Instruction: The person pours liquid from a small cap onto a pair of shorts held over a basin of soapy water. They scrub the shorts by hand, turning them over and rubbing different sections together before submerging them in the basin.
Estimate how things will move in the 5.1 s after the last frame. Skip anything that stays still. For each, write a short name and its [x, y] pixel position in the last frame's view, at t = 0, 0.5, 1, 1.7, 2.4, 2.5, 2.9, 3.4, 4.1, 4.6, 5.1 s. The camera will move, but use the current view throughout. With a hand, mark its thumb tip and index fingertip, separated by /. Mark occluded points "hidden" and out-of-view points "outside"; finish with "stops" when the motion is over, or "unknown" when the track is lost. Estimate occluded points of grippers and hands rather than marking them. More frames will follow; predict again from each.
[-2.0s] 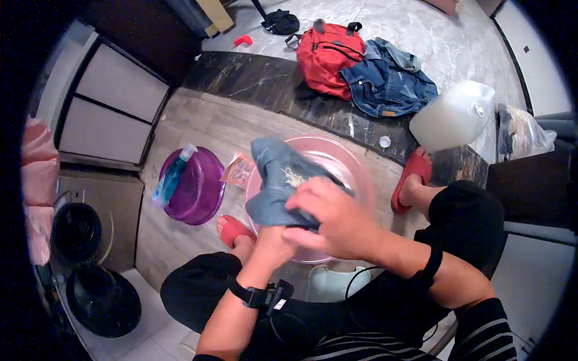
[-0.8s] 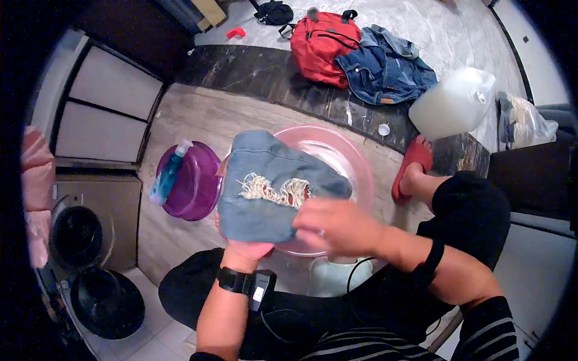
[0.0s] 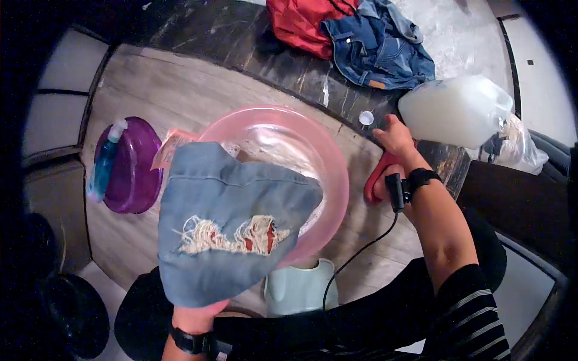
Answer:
ripped light blue denim shorts: [230, 221] [232, 221] [215, 224] [186, 292] [180, 286] [179, 288] [177, 294] [182, 298] [180, 296] [182, 277] [178, 289]
small translucent white cap: [366, 117] [364, 119] [328, 100] outside outside outside outside [161, 360] outside outside outside
left hand: [205, 275]/[214, 252] [189, 271]/[209, 252] [177, 229]/[214, 207] [164, 276]/[182, 271] [160, 274]/[176, 270] [159, 277]/[175, 272] [157, 284]/[172, 276] [155, 292]/[176, 271] [156, 290]/[182, 275] [160, 270]/[187, 254] [142, 271]/[160, 268]
right hand: [375, 132]/[389, 118] [360, 124]/[371, 112] [329, 113]/[329, 85] outside/[139, 359] outside outside outside outside outside outside outside

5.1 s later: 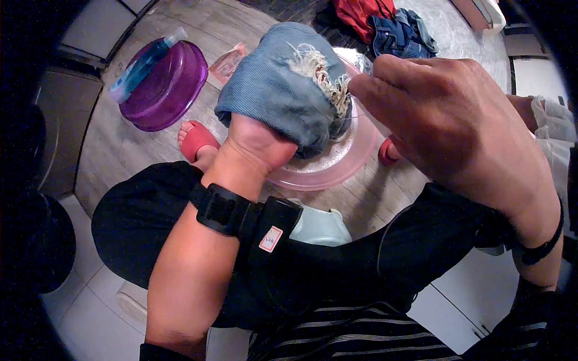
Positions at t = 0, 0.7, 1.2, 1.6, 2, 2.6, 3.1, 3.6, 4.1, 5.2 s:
ripped light blue denim shorts: [285, 88] [286, 89] [287, 90] [286, 91] [286, 92] [285, 94] [285, 94] [277, 94] [278, 73] [291, 120]
small translucent white cap: [375, 120] [376, 126] [369, 112] [365, 81] [367, 115] [357, 111] [353, 112] [341, 105] [299, 114] [392, 99]
right hand: [399, 134]/[359, 80] [397, 141]/[357, 86] [402, 127]/[360, 76] [392, 113]/[354, 62] [395, 125]/[365, 77] [383, 114]/[347, 72] [390, 115]/[342, 77] [366, 114]/[337, 82] [321, 126]/[308, 93] [384, 100]/[392, 97]

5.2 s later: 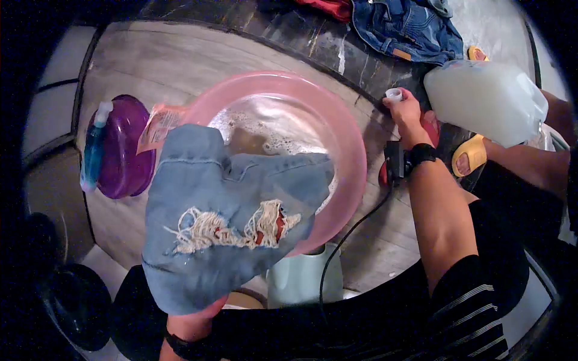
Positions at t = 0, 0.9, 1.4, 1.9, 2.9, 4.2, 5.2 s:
ripped light blue denim shorts: [230, 215] [232, 210] [194, 280] [179, 338] [135, 337] [222, 279] [204, 263]
small translucent white cap: [394, 95] [408, 91] stops
left hand: [227, 283]/[213, 252] [226, 292]/[202, 256] [138, 288]/[179, 236] [117, 337]/[131, 293] [81, 338]/[72, 262] [150, 314]/[224, 242] [198, 286]/[276, 223]
right hand: [382, 98]/[393, 90] [375, 108]/[376, 102] [334, 49]/[313, 27] [292, 338]/[270, 298] [243, 286]/[267, 219] [226, 294]/[261, 284] [229, 259]/[246, 240]

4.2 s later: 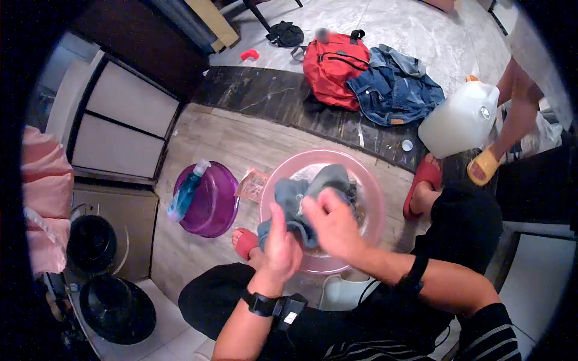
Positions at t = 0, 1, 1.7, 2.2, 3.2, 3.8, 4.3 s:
ripped light blue denim shorts: [305, 199] [299, 194] [302, 194] [278, 182] [300, 198] [318, 177] [304, 209]
left hand: [273, 204]/[306, 193] [298, 193]/[325, 183] [294, 196]/[319, 177] [222, 190]/[250, 165] [298, 225]/[293, 179] [289, 201]/[288, 181] [264, 178]/[287, 178]
right hand: [306, 202]/[319, 211] [310, 183]/[314, 193] [318, 165]/[325, 171] [316, 216]/[329, 216] [321, 187]/[313, 170] [349, 161]/[336, 147] [301, 192]/[318, 179]

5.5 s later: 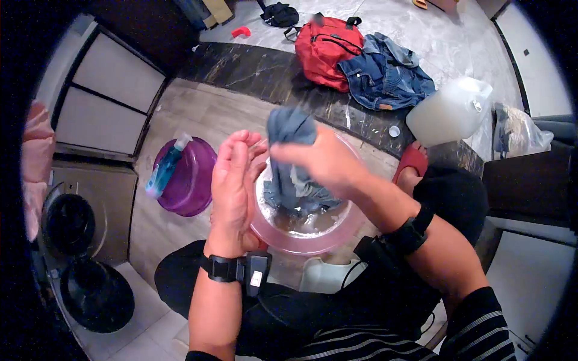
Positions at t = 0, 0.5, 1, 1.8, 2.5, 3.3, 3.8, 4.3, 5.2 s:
ripped light blue denim shorts: [291, 167] [313, 124] [354, 109] [308, 163] [294, 185] [315, 168] [321, 178] [317, 189] [303, 197]
left hand: [235, 141]/[248, 131] [318, 188]/[308, 165] [289, 182]/[285, 181] [258, 175]/[272, 169] [275, 167]/[293, 161] [286, 173]/[304, 179] [286, 187]/[294, 186] [291, 185]/[298, 191] [303, 203]/[291, 205]
right hand: [276, 151]/[278, 149] [330, 79]/[310, 86] [408, 52]/[389, 55] [333, 112]/[329, 107] [275, 166]/[289, 161] [362, 86]/[348, 100] [353, 129]/[352, 133] [341, 157]/[345, 153] [322, 195]/[330, 189]

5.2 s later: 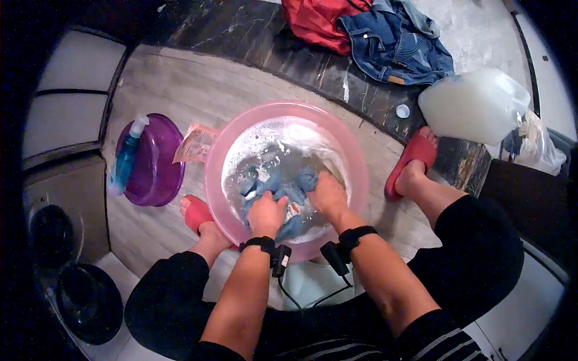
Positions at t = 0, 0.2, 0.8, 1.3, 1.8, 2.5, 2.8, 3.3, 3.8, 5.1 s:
ripped light blue denim shorts: [284, 191] [290, 191] [286, 188] [278, 226] [269, 251] [278, 228] [312, 207] [265, 233] [299, 234] [294, 243]
left hand: [285, 200]/[270, 200] [284, 198]/[274, 197] [277, 208]/[263, 197] [246, 252]/[249, 230] [280, 283]/[280, 256] [274, 242]/[269, 202] [275, 224]/[273, 196] [220, 202]/[249, 184] [265, 194]/[292, 189] [271, 211]/[291, 213]
right hand: [309, 191]/[319, 182] [312, 196]/[318, 194] [309, 170]/[315, 161] [332, 209]/[352, 191] [299, 253]/[284, 208] [291, 258]/[276, 233] [347, 195]/[325, 173] [300, 204]/[304, 188] [285, 142]/[279, 163] [293, 151]/[284, 168]

